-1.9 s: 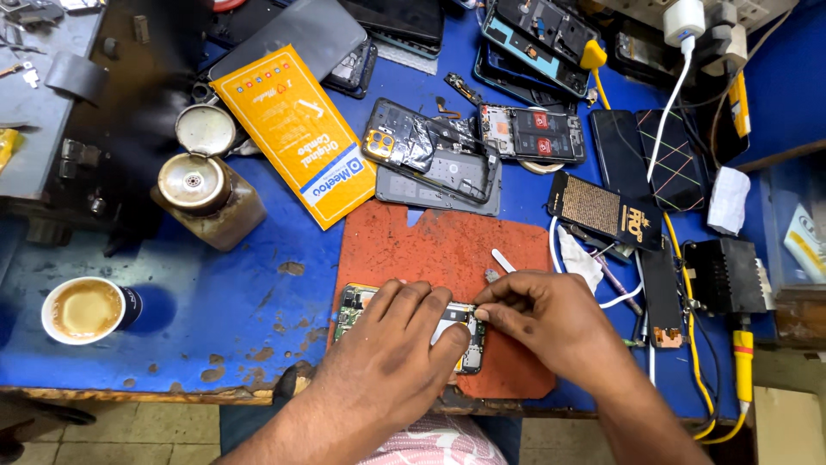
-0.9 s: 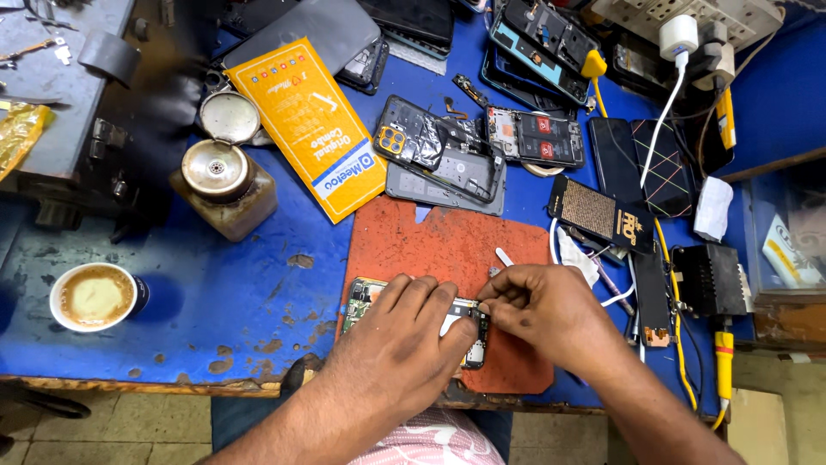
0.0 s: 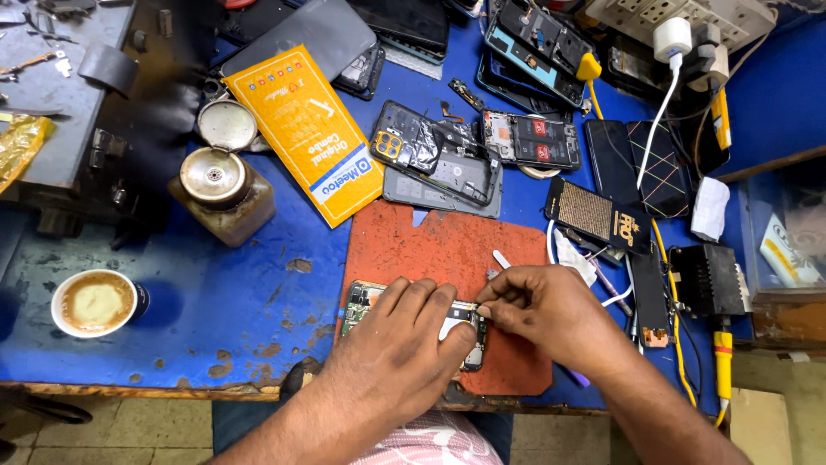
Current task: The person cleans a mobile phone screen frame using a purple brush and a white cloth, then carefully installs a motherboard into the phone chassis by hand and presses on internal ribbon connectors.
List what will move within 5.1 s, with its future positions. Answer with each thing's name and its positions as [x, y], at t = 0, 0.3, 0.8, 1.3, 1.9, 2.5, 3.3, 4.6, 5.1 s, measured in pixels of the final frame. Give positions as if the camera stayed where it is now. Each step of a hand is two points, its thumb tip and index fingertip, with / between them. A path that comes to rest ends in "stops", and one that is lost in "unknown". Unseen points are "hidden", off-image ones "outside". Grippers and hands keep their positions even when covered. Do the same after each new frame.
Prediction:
left hand: [450, 359]/[455, 326] [450, 361]/[455, 328] [451, 360]/[457, 327] [449, 359]/[456, 330] [449, 362]/[457, 329] [447, 361]/[461, 327] [445, 371]/[456, 332] stops

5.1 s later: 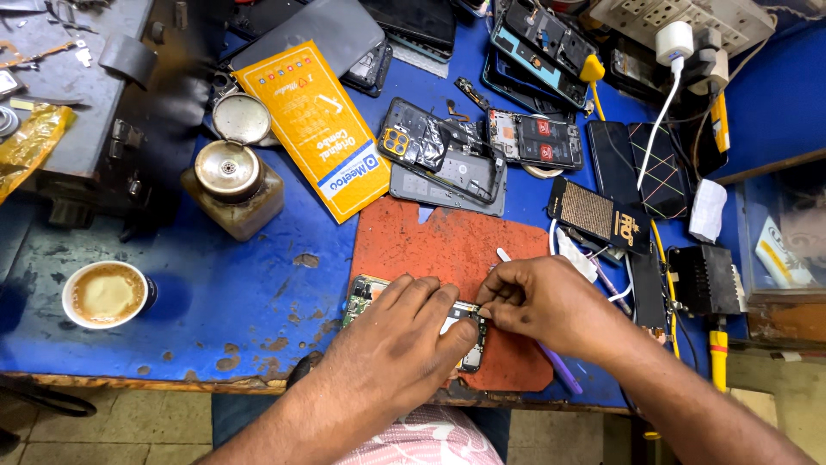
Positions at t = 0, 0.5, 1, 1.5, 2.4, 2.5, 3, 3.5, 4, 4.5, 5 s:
right hand: [492, 312]/[483, 305] [487, 313]/[482, 309] [489, 321]/[482, 307] [498, 340]/[490, 317] [492, 347]/[485, 317] [492, 351]/[484, 317] [487, 367]/[486, 315] [500, 344]/[488, 313] [492, 356]/[484, 314] [496, 356]/[483, 314] [488, 322]/[485, 309]

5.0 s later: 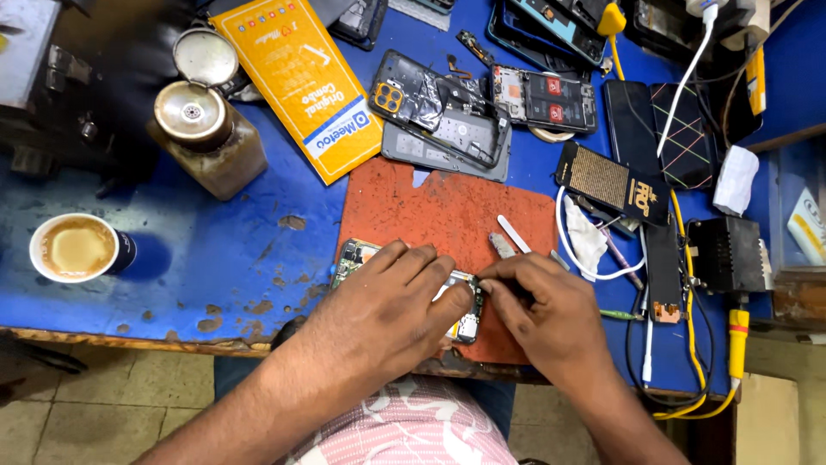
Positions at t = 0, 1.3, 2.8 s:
small black phone component: hidden [483, 276] [743, 223]
right hand: [492, 287]/[490, 274] [505, 285]/[495, 269] [765, 239]/[764, 231]

